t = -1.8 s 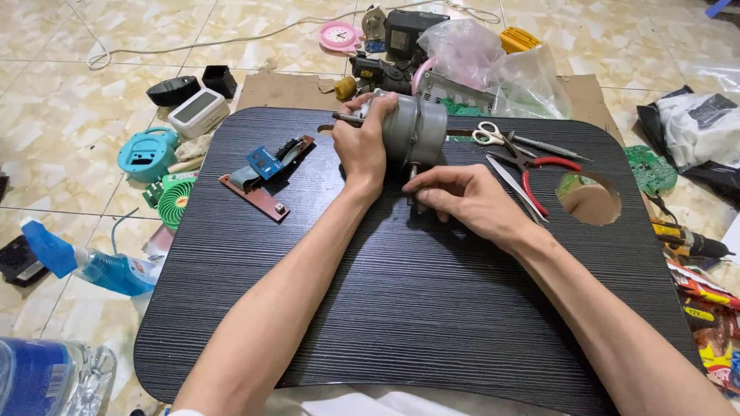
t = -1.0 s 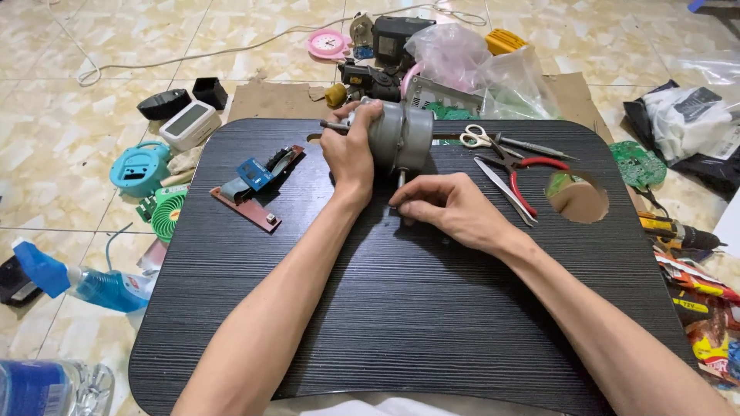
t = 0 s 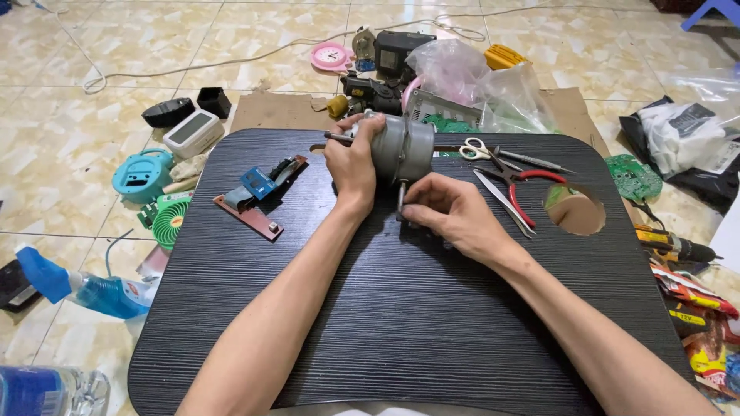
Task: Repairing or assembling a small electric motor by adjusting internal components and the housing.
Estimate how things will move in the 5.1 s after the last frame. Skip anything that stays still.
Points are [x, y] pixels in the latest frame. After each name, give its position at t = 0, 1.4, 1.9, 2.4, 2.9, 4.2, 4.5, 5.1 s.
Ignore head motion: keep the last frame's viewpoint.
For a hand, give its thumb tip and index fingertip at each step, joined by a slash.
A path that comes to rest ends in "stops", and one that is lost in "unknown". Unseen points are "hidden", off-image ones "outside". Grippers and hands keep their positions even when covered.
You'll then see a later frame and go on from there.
small gray piece of sandpaper: [407, 221] [398, 226] [393, 225] [405, 228] [403, 231] [405, 224] [404, 226] [409, 228]
left hand: [383, 110]/[366, 112] [384, 114]/[368, 117] [383, 117]/[370, 117] [384, 118]/[365, 121] [389, 119]/[357, 123] [383, 117]/[343, 130] stops
right hand: [403, 214]/[402, 199] [400, 221]/[406, 211] [393, 221]/[400, 211] [404, 221]/[410, 207] stops

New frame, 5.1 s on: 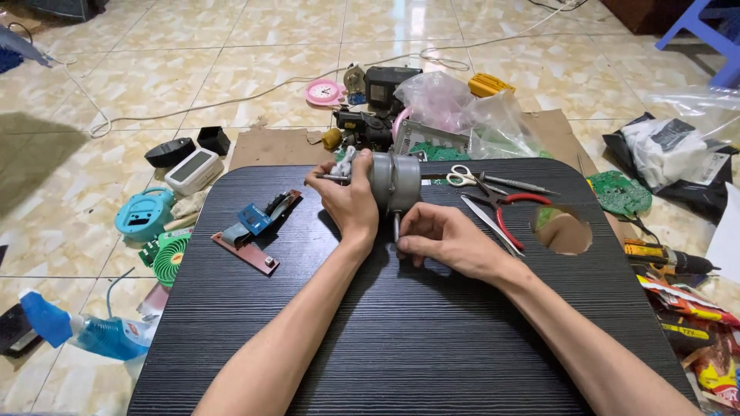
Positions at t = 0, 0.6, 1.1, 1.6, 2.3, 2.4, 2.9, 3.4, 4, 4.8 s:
small gray piece of sandpaper: [399, 251] [397, 249] [392, 247] [390, 245] [391, 247] [393, 247] [390, 244] [395, 240] [396, 237] [387, 239]
right hand: [399, 247]/[398, 235] [395, 244]/[401, 230] [392, 242]/[398, 232] [394, 243]/[398, 228] [393, 245]/[401, 231] [391, 242]/[400, 231] [393, 242]/[402, 228] [398, 238]/[390, 228] [405, 237]/[392, 227] [399, 242]/[377, 229]

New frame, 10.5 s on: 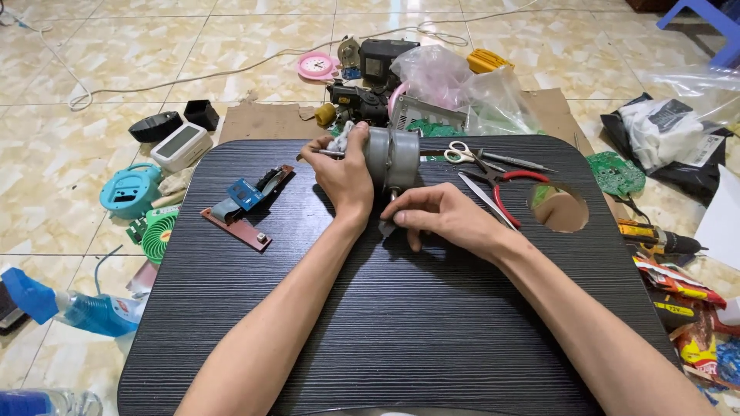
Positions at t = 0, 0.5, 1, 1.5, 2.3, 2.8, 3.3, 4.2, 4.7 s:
small gray piece of sandpaper: [387, 228] [388, 226] [386, 229] [387, 227] [388, 226] [384, 226] [383, 227] [406, 225] [407, 226]
left hand: [367, 122]/[331, 137] [367, 122]/[331, 138] [368, 123]/[331, 138] [368, 123]/[334, 138] [368, 125]/[333, 139] [368, 123]/[333, 137] [367, 125]/[333, 139] [375, 121]/[323, 135] [371, 121]/[347, 128]
right hand: [398, 223]/[384, 218] [399, 224]/[382, 210] [393, 230]/[383, 216] [388, 230]/[382, 216] [396, 225]/[382, 209] [390, 223]/[382, 211] [389, 227]/[379, 210] [413, 219]/[401, 213] [408, 226]/[404, 219]

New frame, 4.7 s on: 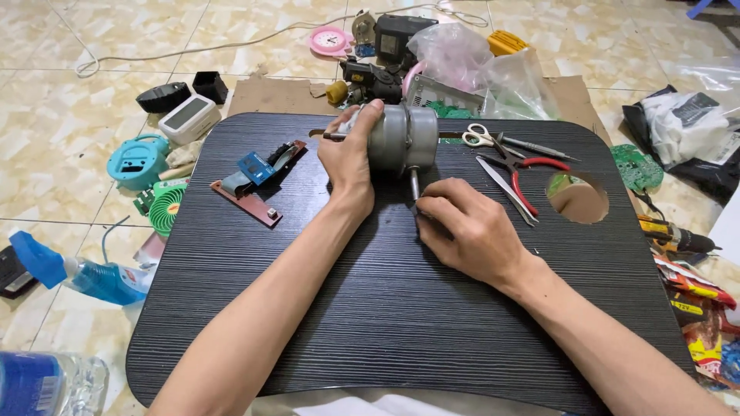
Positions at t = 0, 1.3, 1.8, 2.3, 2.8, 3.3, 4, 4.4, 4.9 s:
small gray piece of sandpaper: [419, 213] [415, 214] [414, 214] [420, 216] [418, 212] [417, 211] [417, 210] [425, 209] [470, 185]
left hand: [386, 102]/[360, 110] [374, 103]/[340, 124] [374, 104]/[341, 124] [374, 106]/[341, 125] [374, 106]/[340, 126] [374, 106]/[341, 126] [374, 106]/[340, 125] [377, 105]/[342, 123] [356, 109]/[359, 116]
right hand: [419, 212]/[416, 205] [421, 214]/[412, 215] [422, 209]/[411, 209] [417, 210]/[418, 205] [421, 210]/[420, 208] [416, 211]/[420, 209] [419, 209]/[423, 208] [421, 207]/[428, 206] [467, 180]/[464, 179]

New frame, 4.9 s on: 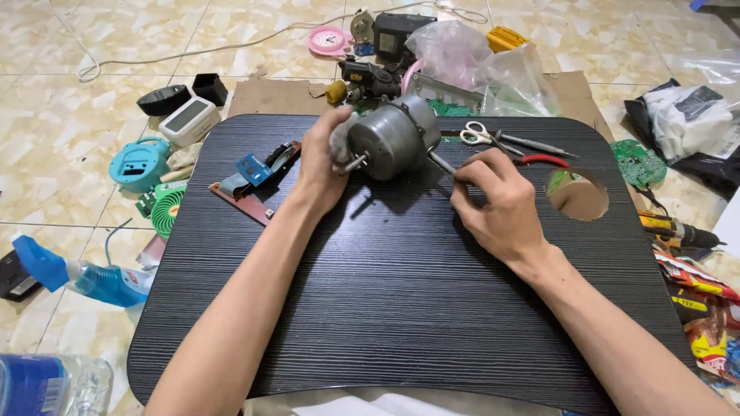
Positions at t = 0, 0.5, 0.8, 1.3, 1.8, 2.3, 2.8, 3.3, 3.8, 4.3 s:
small gray piece of sandpaper: [462, 185] [460, 206] [460, 207] [460, 187] [460, 188] [459, 197] stops
left hand: [348, 110]/[352, 117] [404, 131]/[394, 94] [396, 124]/[395, 96] [396, 121]/[395, 95] [395, 119]/[394, 95] [403, 138]/[405, 96] [401, 137]/[403, 97] stops
right hand: [460, 180]/[456, 179] [450, 190]/[443, 190] [449, 193]/[445, 193] [463, 184]/[458, 183] [459, 181]/[453, 178] [455, 188]/[453, 188] stops

